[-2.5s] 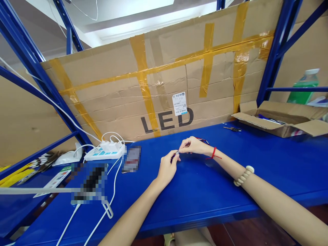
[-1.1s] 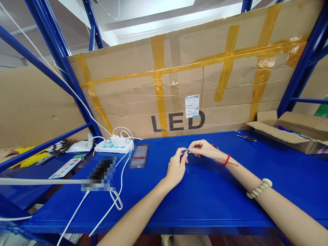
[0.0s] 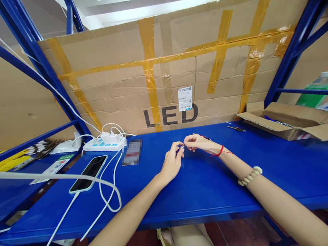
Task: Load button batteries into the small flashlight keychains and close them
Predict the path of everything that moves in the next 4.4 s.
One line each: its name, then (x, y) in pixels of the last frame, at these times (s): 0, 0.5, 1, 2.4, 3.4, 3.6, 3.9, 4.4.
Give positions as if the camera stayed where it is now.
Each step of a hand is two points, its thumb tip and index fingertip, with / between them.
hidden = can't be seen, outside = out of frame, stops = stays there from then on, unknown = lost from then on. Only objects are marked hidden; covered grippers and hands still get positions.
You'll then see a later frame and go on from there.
blue pen-style flashlight: (179, 148) (179, 151) (176, 152) (171, 146) (177, 153) stops
left hand: (182, 148)/(185, 146) (181, 153)/(183, 154) (178, 152)/(180, 153) (172, 145)/(176, 147) (179, 153)/(182, 154) (179, 153)/(181, 155) (179, 153)/(181, 155) (177, 152)/(180, 152)
right hand: (183, 146)/(186, 147) (182, 152)/(186, 154) (176, 150)/(184, 155) (178, 144)/(174, 144) (180, 151)/(182, 153) (181, 151)/(183, 153) (180, 151)/(182, 152) (180, 150)/(181, 150)

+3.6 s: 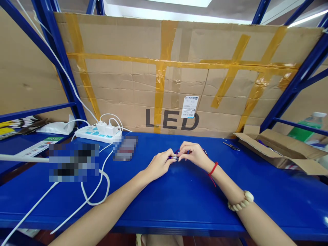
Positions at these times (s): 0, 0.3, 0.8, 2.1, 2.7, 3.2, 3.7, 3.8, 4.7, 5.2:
blue pen-style flashlight: (173, 157) (173, 157) (172, 155) (164, 148) (164, 149) (164, 149) (163, 147) (163, 147) (164, 147) (164, 151)
left hand: (175, 158)/(176, 160) (174, 158)/(176, 160) (173, 156)/(175, 157) (176, 149)/(167, 150) (178, 152)/(166, 152) (177, 153)/(166, 153) (175, 148)/(166, 151) (175, 147)/(166, 150) (169, 150)/(164, 152) (171, 152)/(165, 155)
right hand: (177, 157)/(178, 158) (176, 156)/(177, 158) (176, 155)/(177, 155) (179, 153)/(180, 154) (176, 155)/(177, 155) (177, 156)/(174, 155) (176, 149)/(174, 140) (176, 148)/(174, 141) (171, 156)/(167, 149) (170, 158)/(170, 160)

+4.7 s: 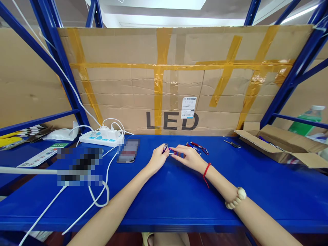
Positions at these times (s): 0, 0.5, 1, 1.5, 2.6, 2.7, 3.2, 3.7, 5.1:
blue pen-style flashlight: (165, 148) (165, 152) (166, 152) (166, 151) (164, 148) (164, 148) (170, 151) (171, 149) (190, 147)
blue flashlight barrel half: (175, 153) (176, 158) (175, 158) (175, 158) (173, 151) (175, 147) (175, 144) (174, 146) hidden
left hand: (171, 151)/(166, 153) (173, 152)/(166, 156) (170, 152)/(167, 156) (170, 152)/(166, 155) (171, 148)/(166, 152) (171, 147)/(166, 151) (174, 152)/(174, 155) (174, 152)/(173, 155) (168, 151)/(167, 147)
right hand: (172, 156)/(168, 150) (172, 158)/(172, 160) (171, 160)/(172, 162) (171, 159)/(172, 162) (173, 151)/(170, 155) (175, 148)/(172, 150) (176, 147)/(170, 144) (175, 147)/(169, 146) (189, 149)/(191, 146)

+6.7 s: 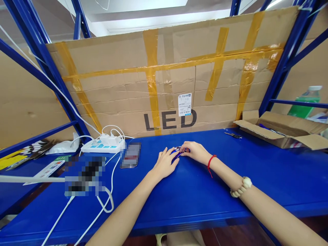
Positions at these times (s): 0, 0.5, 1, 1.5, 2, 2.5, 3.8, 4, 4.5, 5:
blue pen-style flashlight: (177, 156) (178, 153) (176, 157) (178, 152) (178, 153) (179, 153) (178, 149) (178, 150) (178, 149) (180, 151)
bunch of red and blue flashlights: (176, 150) (172, 148) (163, 145) (159, 145) stops
left hand: (178, 158)/(180, 151) (174, 153)/(176, 155) (167, 150)/(164, 148) (171, 149)/(172, 149) (163, 143)/(170, 146) (162, 143)/(170, 148) stops
right hand: (181, 154)/(180, 153) (178, 154)/(174, 153) (175, 160)/(172, 156) (175, 153)/(174, 153) (175, 155)/(174, 155) (174, 155)/(174, 155) (176, 151)/(174, 151) (176, 151)/(173, 151) (177, 148)/(173, 149) (175, 154)/(176, 154)

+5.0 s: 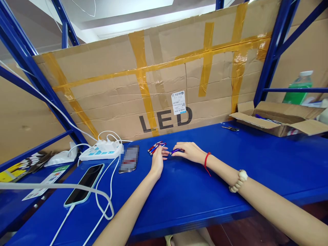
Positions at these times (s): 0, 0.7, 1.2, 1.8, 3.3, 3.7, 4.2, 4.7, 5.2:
blue pen-style flashlight: (177, 150) (175, 150) (175, 152) (175, 150) (176, 147) (177, 153) (178, 152) (192, 141) (200, 137)
left hand: (161, 144)/(167, 149) (161, 144)/(167, 149) (159, 144)/(167, 149) (157, 145)/(163, 149) (167, 152)/(169, 152) (163, 153)/(165, 153) (162, 153)/(164, 148) (161, 155)/(162, 151) (152, 155)/(153, 153)
right hand: (172, 153)/(173, 153) (173, 151)/(172, 153) (171, 154)/(172, 155) (175, 147)/(173, 150) (173, 147)/(175, 151) (174, 148)/(178, 157) (175, 152)/(174, 154) (195, 142)/(190, 141) (201, 139)/(196, 137)

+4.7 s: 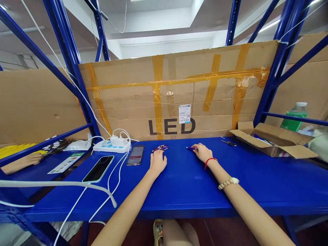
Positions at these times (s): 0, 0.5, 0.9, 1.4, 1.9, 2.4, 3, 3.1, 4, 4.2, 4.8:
blue pen-style flashlight: (192, 148) (200, 146) (203, 149) stops
red pen-style flashlight: hidden hidden (172, 157) (176, 156) (177, 156) (175, 158) (175, 158) (176, 159) (176, 156) (176, 155) (178, 152)
left hand: (164, 156)/(165, 152) (156, 155)/(157, 153) (166, 157)/(167, 156) (173, 156)/(174, 156) (173, 155)/(173, 156) (171, 159)/(170, 158) (171, 159)/(170, 159) (172, 159)/(171, 159) (167, 148)/(168, 144) (165, 148)/(165, 146) (162, 143)/(170, 146)
right hand: (194, 150)/(191, 149) (200, 148)/(196, 146) (178, 157)/(175, 153) (173, 159)/(173, 159) (173, 158)/(177, 161) (172, 158)/(176, 163) (172, 159)/(171, 161) (172, 160)/(172, 161) (172, 158)/(171, 157) (171, 158)/(171, 157) (174, 152)/(172, 153)

